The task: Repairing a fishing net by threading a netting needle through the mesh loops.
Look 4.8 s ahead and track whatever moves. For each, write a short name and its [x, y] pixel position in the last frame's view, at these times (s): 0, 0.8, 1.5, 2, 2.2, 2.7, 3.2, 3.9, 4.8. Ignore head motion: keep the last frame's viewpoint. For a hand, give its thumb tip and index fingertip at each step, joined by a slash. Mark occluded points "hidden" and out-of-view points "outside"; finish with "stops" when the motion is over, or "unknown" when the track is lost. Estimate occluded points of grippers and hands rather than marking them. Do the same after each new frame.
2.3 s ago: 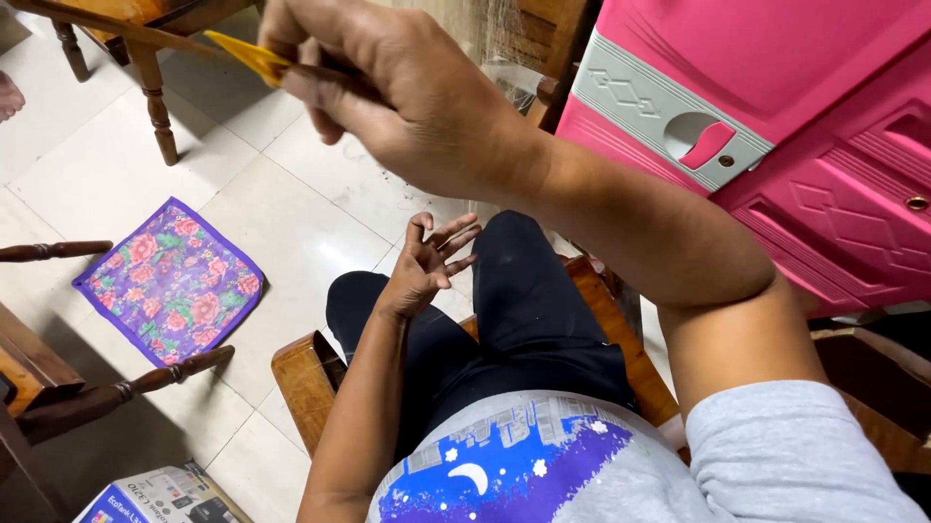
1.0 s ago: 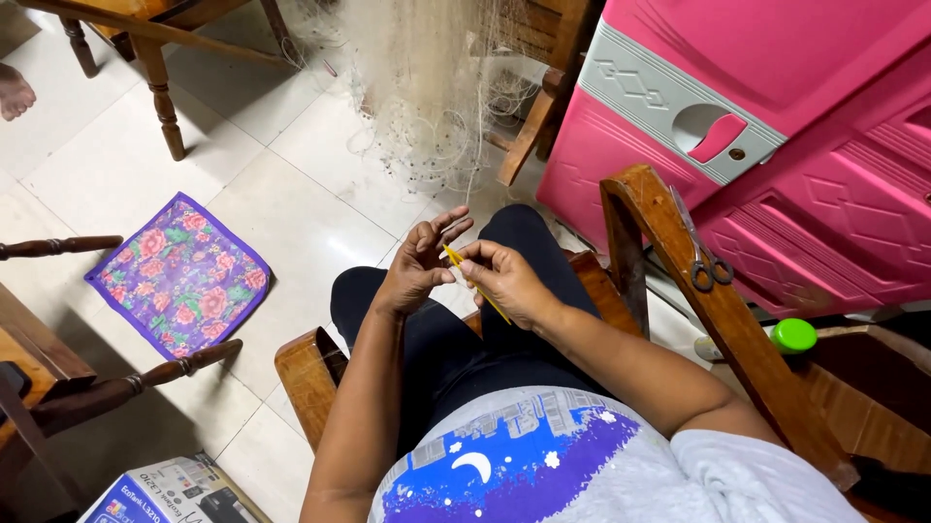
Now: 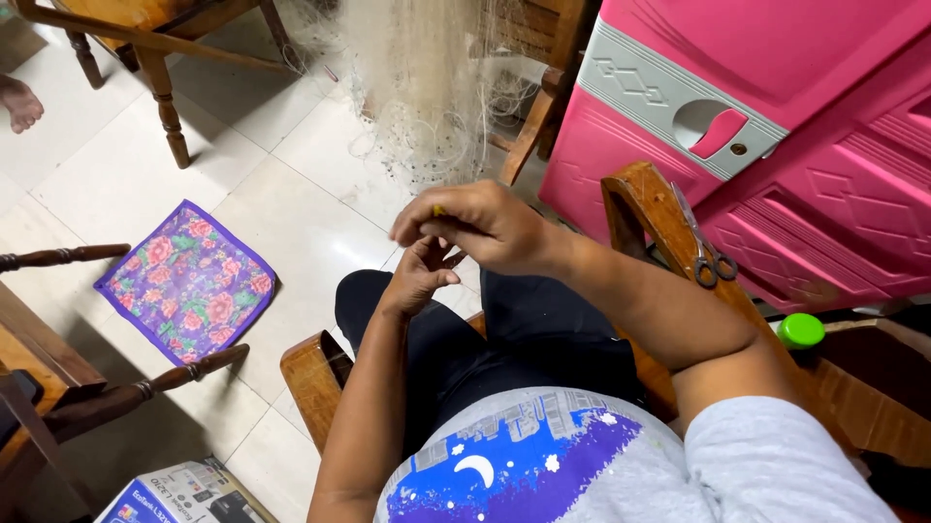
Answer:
yellow netting needle: [438, 211] [428, 243] [498, 122] [541, 140] [546, 141] [553, 141] [593, 196] [557, 340] [540, 315]
left hand: [469, 279]/[452, 242] [437, 268]/[441, 216] [408, 262]/[433, 217] [407, 265]/[438, 219] [408, 265]/[438, 219] [401, 256]/[436, 243] [379, 250]/[443, 225] [392, 275]/[427, 233] [393, 261]/[399, 228]
right hand: [419, 224]/[403, 234] [410, 264]/[422, 275] [452, 143]/[443, 152] [486, 120]/[474, 130] [496, 119]/[485, 130] [506, 116]/[499, 126] [549, 211]/[537, 205] [523, 355]/[500, 357] [499, 353]/[471, 340]

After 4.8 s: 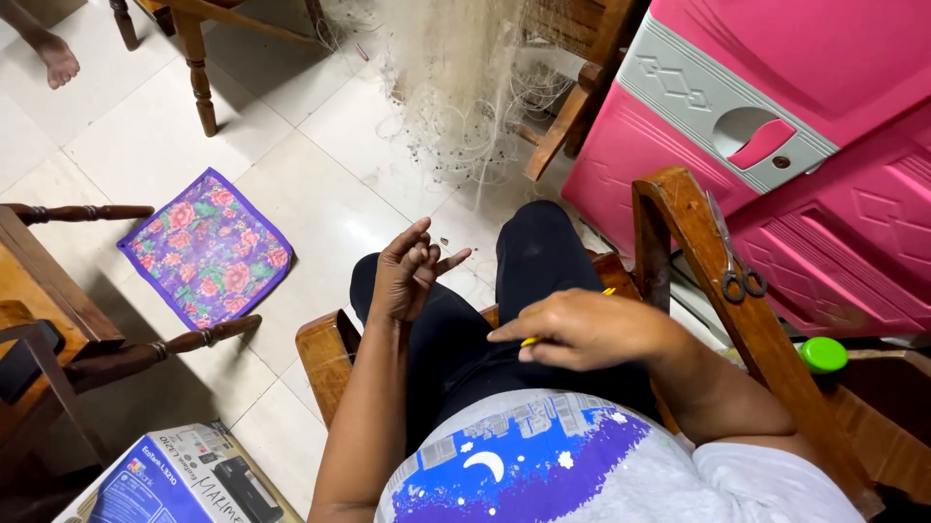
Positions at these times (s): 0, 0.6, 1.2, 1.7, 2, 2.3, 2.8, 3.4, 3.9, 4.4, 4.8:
yellow netting needle: [564, 318] [498, 214] [480, 207] [465, 227] [459, 236] [460, 233] [444, 258] [500, 240] [517, 227] [493, 234] [536, 189]
left hand: [417, 250]/[426, 218] [420, 251]/[429, 223] [425, 256]/[436, 229] [418, 250]/[437, 231] [418, 243]/[441, 226] [419, 244]/[440, 229] [432, 247]/[445, 244] [425, 246]/[449, 232] [433, 247]/[455, 232] [467, 255]/[464, 254] [451, 241]/[455, 256]
right hand: [520, 353]/[491, 337] [458, 231]/[449, 222] [448, 230]/[455, 233] [445, 242]/[454, 238] [443, 248]/[443, 244] [435, 257]/[433, 248] [415, 283]/[415, 274] [493, 249]/[493, 234] [477, 243]/[483, 240] [456, 257]/[457, 247] [516, 193]/[469, 168]

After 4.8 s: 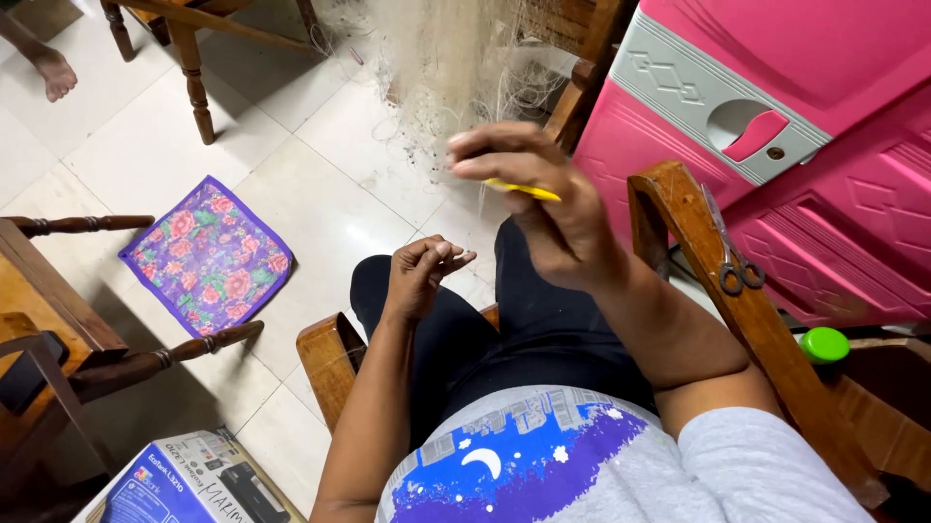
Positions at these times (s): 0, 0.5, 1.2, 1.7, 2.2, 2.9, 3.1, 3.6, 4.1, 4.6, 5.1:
yellow netting needle: [524, 190] [511, 234] [487, 240] [478, 271] [497, 310] [516, 334] [530, 301] [524, 171] [424, 152] [450, 174] [454, 185]
left hand: [447, 244]/[452, 258] [443, 242]/[451, 256] [449, 249]/[461, 256] [454, 253]/[463, 261] [452, 250]/[462, 259] [445, 241]/[451, 245] [432, 242]/[437, 245] [439, 259]/[483, 235] [454, 264]/[493, 236] [456, 267]/[488, 235] [473, 269]/[474, 231]
right hand: [503, 195]/[457, 171] [478, 244]/[482, 241] [468, 246]/[466, 247] [472, 277]/[474, 272] [487, 321]/[475, 303] [489, 361]/[468, 355] [501, 327]/[477, 308] [500, 202]/[479, 215] [444, 205]/[466, 211] [435, 196]/[444, 206] [430, 212]/[426, 208]

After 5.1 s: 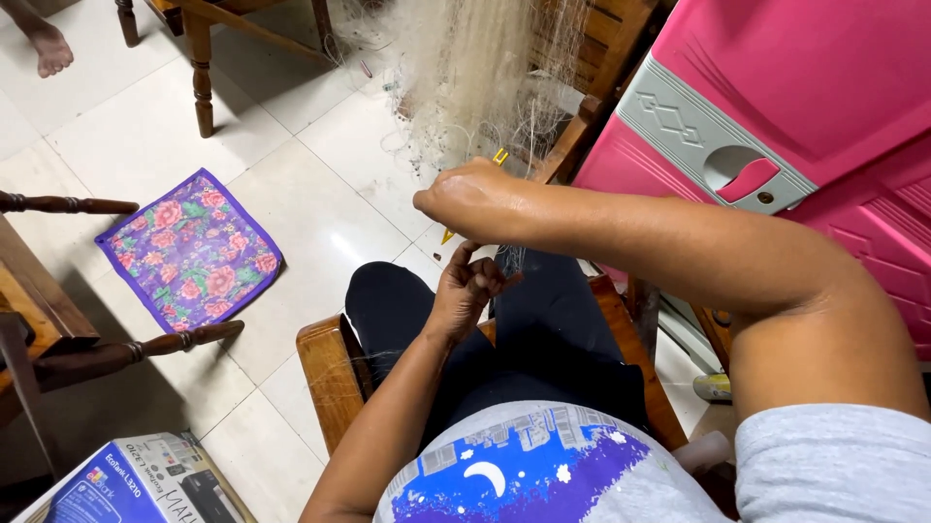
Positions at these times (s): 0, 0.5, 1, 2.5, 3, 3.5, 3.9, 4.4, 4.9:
yellow netting needle: [474, 195] [481, 191] [472, 207] [324, 429] [383, 414] [524, 258] [525, 262] [513, 265] [534, 283]
translucent white fishing net: [474, 87] [481, 86] [483, 86] [491, 103] [487, 105] [480, 102] stops
left hand: [485, 277]/[486, 241] [512, 281]/[492, 253] [511, 275]/[497, 249] [519, 296]/[480, 263] [502, 286]/[466, 286] [498, 281]/[457, 274] [500, 286]/[459, 276] [496, 286]/[457, 276] [491, 286]/[458, 276]
right hand: [448, 218]/[445, 214] [458, 210]/[450, 211] [421, 234]/[442, 229] [296, 458]/[263, 481] [345, 470]/[320, 491] [512, 256]/[505, 249] [501, 259]/[495, 255] [489, 265]/[486, 262] [532, 283]/[533, 285]

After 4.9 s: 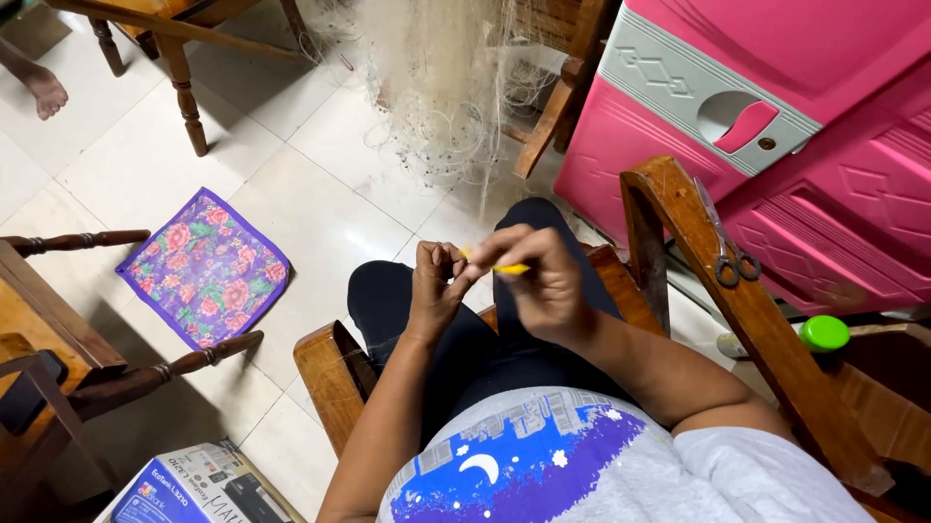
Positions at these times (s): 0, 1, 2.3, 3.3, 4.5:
yellow netting needle: [498, 266] [495, 332] [470, 333] [488, 328] [543, 281]
left hand: [479, 269]/[444, 264] [491, 273]/[450, 235] [495, 278]/[471, 258] [480, 265]/[483, 262] [434, 283]/[423, 249]
right hand: [495, 267]/[497, 269] [457, 359]/[438, 347] [430, 378]/[437, 371] [444, 360]/[443, 363] [510, 287]/[492, 295]

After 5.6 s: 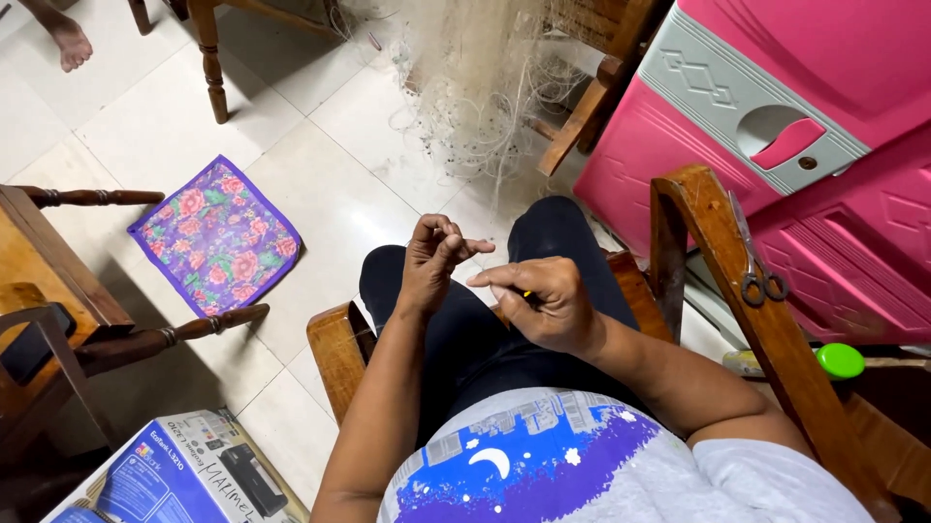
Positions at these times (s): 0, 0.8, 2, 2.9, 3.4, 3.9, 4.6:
yellow netting needle: [529, 295] [524, 240] [475, 269] [520, 302] [533, 262] [528, 285] [537, 276]
left hand: [457, 233]/[450, 232] [453, 227]/[456, 228] [474, 239]/[477, 239] [484, 241]/[481, 240] [429, 226]/[460, 213] [493, 275]/[492, 233] [526, 318]/[487, 215]
right hand: [495, 287]/[471, 286] [496, 231]/[488, 215] [469, 285]/[471, 287] [487, 288]/[481, 285] [504, 244]/[497, 244] [507, 263]/[505, 259] [520, 253]/[515, 250]

